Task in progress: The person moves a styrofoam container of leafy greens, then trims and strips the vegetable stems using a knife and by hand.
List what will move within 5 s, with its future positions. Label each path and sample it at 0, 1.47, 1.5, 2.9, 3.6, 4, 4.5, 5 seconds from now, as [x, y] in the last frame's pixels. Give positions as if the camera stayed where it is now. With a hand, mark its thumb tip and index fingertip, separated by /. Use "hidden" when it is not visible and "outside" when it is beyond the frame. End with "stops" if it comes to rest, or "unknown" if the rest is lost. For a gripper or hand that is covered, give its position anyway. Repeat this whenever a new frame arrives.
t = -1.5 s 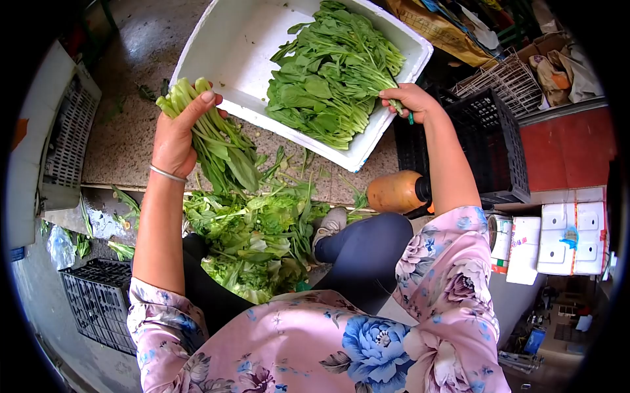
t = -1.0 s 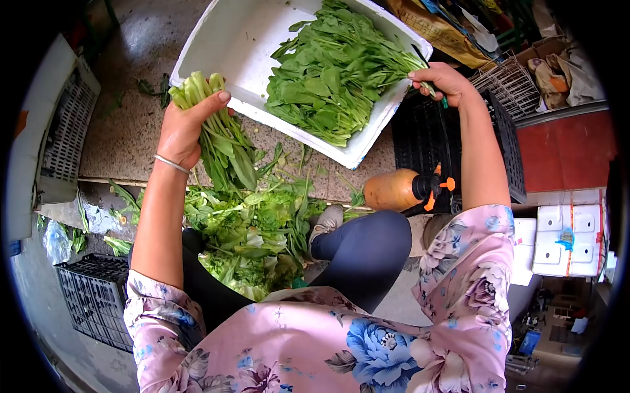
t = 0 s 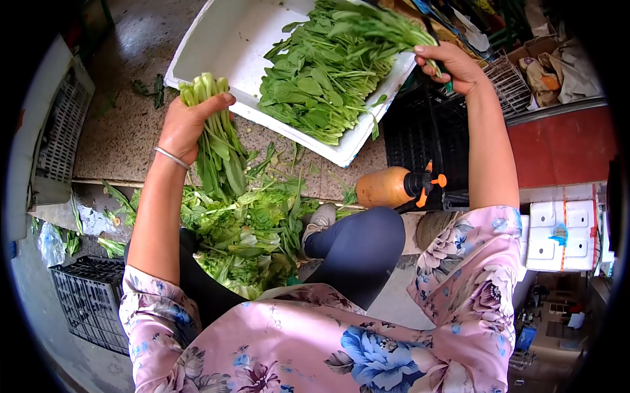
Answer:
bunch of leafy greens: [217, 136] [261, 179] [261, 180] [265, 185] [259, 192] [262, 171] [264, 171] [257, 191]
small handful of leafy greens: [392, 29] [296, 117] [296, 118] hidden hidden hidden hidden hidden
small knife with teal handle: [439, 61] hidden hidden [314, 168] [292, 165] [285, 165] [282, 171] hidden
left hand: [228, 94]/[225, 89] [282, 188]/[286, 172] [282, 188]/[287, 173] [280, 159]/[279, 141] [273, 168]/[255, 171] [276, 149]/[269, 147] [273, 147]/[270, 145] [257, 166]/[264, 160]
right hand: [418, 49]/[419, 53] [288, 110]/[289, 101] [290, 109]/[291, 104] [292, 156]/[298, 141] [282, 168]/[280, 170] [291, 147]/[284, 143] [284, 151]/[287, 153] [272, 174]/[270, 162]

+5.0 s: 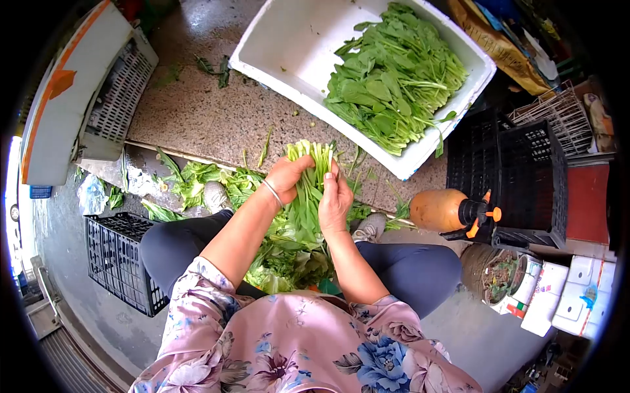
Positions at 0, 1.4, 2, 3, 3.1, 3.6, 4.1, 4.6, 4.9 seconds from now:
bunch of leafy greens: [309, 189] [294, 240] [310, 256] [337, 218] [341, 210] [340, 224] [302, 228] [299, 222] [286, 217]
small knife with teal handle: hidden hidden hidden [362, 180] [366, 171] [370, 178] [401, 151] [352, 195] [439, 210]
left hand: [313, 163]/[321, 158] [316, 236]/[313, 201] [321, 273]/[325, 246] [352, 204]/[343, 172] [352, 199]/[335, 152] [361, 234]/[346, 162] [294, 204]/[317, 163] [274, 188]/[291, 156] [241, 181]/[257, 151]
right hand: [327, 174]/[327, 161] [330, 254]/[341, 207] [355, 252]/[356, 221] [324, 203]/[350, 171] [323, 186]/[349, 165] [340, 179]/[346, 181] [346, 163]/[366, 132] [310, 209]/[320, 200] [401, 201]/[405, 191]

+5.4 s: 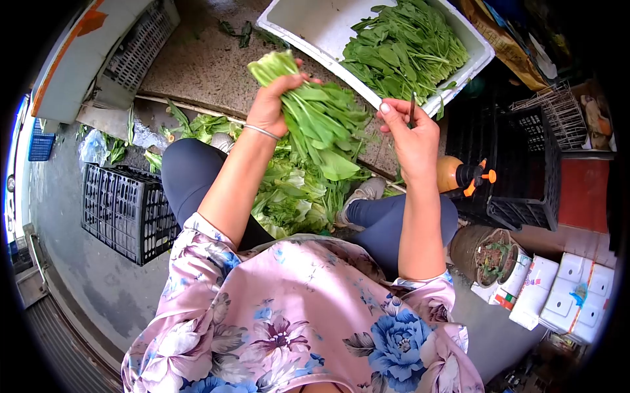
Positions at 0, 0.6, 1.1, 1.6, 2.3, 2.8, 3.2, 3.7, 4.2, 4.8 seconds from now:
bunch of leafy greens: [310, 113] [286, 109] [296, 114] [322, 120] [82, 226] [113, 213] [117, 204] [132, 201] stops
small knife with teal handle: [411, 113] [395, 116] hidden hidden hidden [339, 140] [330, 148] [436, 110] [461, 101] [465, 100]
left hand: [301, 79]/[301, 64] [356, 115]/[363, 79] [364, 117]/[364, 79] [366, 131]/[372, 82] [105, 196]/[101, 186] [125, 190]/[114, 179] [137, 201]/[113, 180] [134, 162]/[124, 142] [383, 91]/[389, 80] [428, 82]/[422, 79]
right hand: [378, 110]/[381, 105] [377, 93]/[373, 94] [374, 98]/[368, 97] [374, 94]/[378, 92] [347, 111]/[351, 104] [324, 147]/[327, 139] [320, 150]/[323, 141] [421, 110]/[421, 110] [455, 102]/[455, 105] [454, 89]/[452, 91]

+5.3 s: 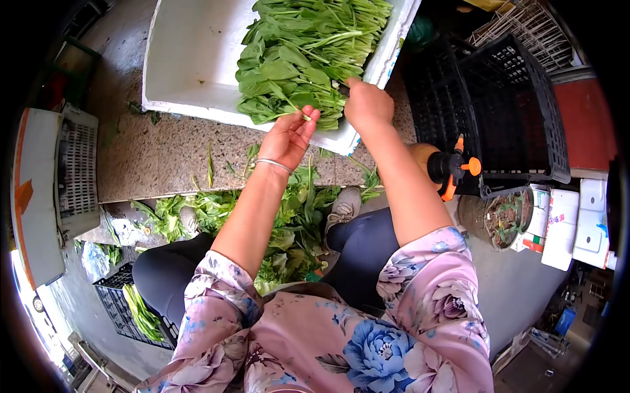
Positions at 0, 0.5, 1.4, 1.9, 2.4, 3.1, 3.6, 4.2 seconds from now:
small knife with teal handle: [345, 85] [356, 96] [338, 96] [329, 96] [357, 86] [329, 100] [327, 108] [325, 118]
bunch of leafy greens: [293, 110] [307, 113] [297, 104] [280, 120] [291, 115] [271, 127] stops
left hand: [297, 111]/[300, 109] [314, 108]/[321, 109] [312, 121]/[316, 112] [288, 106]/[298, 109] [300, 117]/[304, 112] [279, 130]/[289, 124] [271, 131]/[282, 130] [280, 123]/[289, 122]
right hand: [356, 100]/[354, 93] [340, 112]/[343, 107] [344, 89]/[347, 79] [344, 101]/[341, 100] [346, 94]/[352, 95] [323, 115]/[331, 107] [335, 134]/[339, 128] [316, 128]/[322, 127]

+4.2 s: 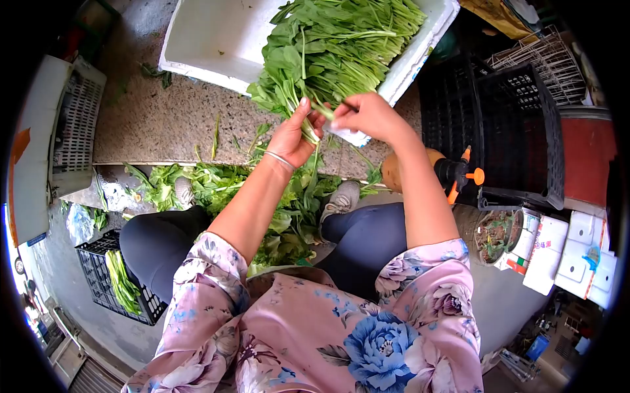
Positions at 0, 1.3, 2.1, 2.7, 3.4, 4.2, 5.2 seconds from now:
small knife with teal handle: [349, 106] [363, 94] [396, 60] hidden hidden [375, 73] [382, 134]
bunch of leafy greens: [290, 103] [293, 98] [295, 95] [281, 95] [294, 92] [274, 90] [294, 96]
left hand: [305, 102]/[312, 103] [317, 102]/[327, 104] [312, 101]/[323, 97] [304, 104]/[308, 94] [324, 89]/[334, 93] [290, 106]/[294, 90] [321, 102]/[329, 100]
right hand: [339, 114]/[344, 114] [344, 103]/[351, 103] [376, 59]/[381, 58] [361, 88]/[374, 75] [351, 103]/[352, 100] [365, 81]/[371, 84] [338, 107]/[342, 104]

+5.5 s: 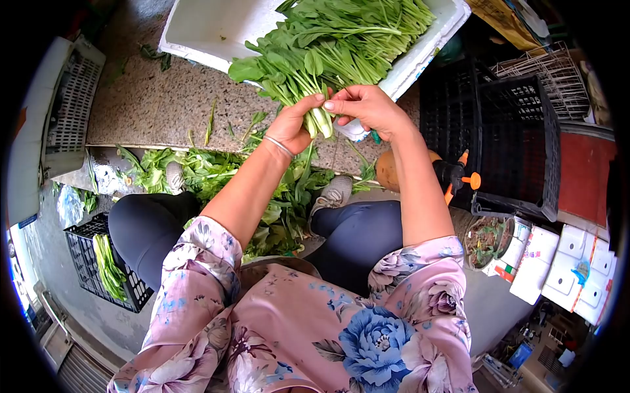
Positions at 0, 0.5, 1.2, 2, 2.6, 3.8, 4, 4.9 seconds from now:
small knife with teal handle: [373, 133] [359, 104] hidden hidden [365, 76] [382, 130] [382, 121] [383, 73]
bunch of leafy greens: [291, 86] [282, 84] [283, 81] [289, 86] [288, 89] [296, 90] [299, 91] [299, 67]
left hand: [321, 94]/[330, 92] [309, 87]/[313, 84] [318, 78]/[313, 81] [320, 91]/[321, 88] [321, 98]/[326, 97] [322, 91]/[333, 89] [320, 93]/[330, 91] [316, 61]/[328, 57]
right hand: [329, 104]/[335, 103] [342, 120]/[348, 116] [368, 68]/[372, 67] [362, 85]/[363, 86] [353, 76]/[361, 75] [339, 92]/[346, 106] [334, 89]/[341, 97] [357, 56]/[358, 65]

